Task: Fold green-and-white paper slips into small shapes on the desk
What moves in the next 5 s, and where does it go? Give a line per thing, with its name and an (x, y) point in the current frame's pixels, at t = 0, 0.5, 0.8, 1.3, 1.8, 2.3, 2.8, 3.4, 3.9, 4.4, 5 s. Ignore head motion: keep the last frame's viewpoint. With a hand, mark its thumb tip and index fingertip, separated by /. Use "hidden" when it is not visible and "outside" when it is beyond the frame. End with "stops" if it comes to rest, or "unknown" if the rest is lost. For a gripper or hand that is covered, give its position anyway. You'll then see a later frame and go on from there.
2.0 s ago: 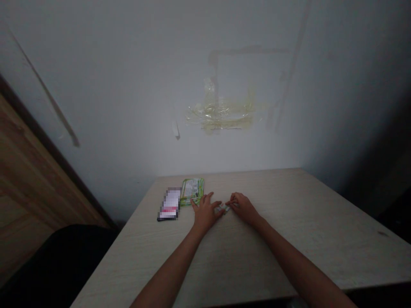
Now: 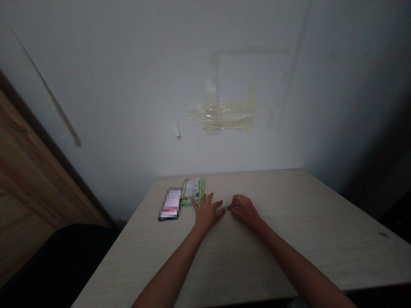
right hand: (232, 208)/(232, 205) (234, 206)/(234, 203) (235, 205)/(235, 203) (233, 205)/(233, 203) (232, 204)/(232, 203) (232, 205)/(230, 204) (233, 212)/(225, 209) (232, 214)/(224, 212) (232, 211)/(225, 208) stops

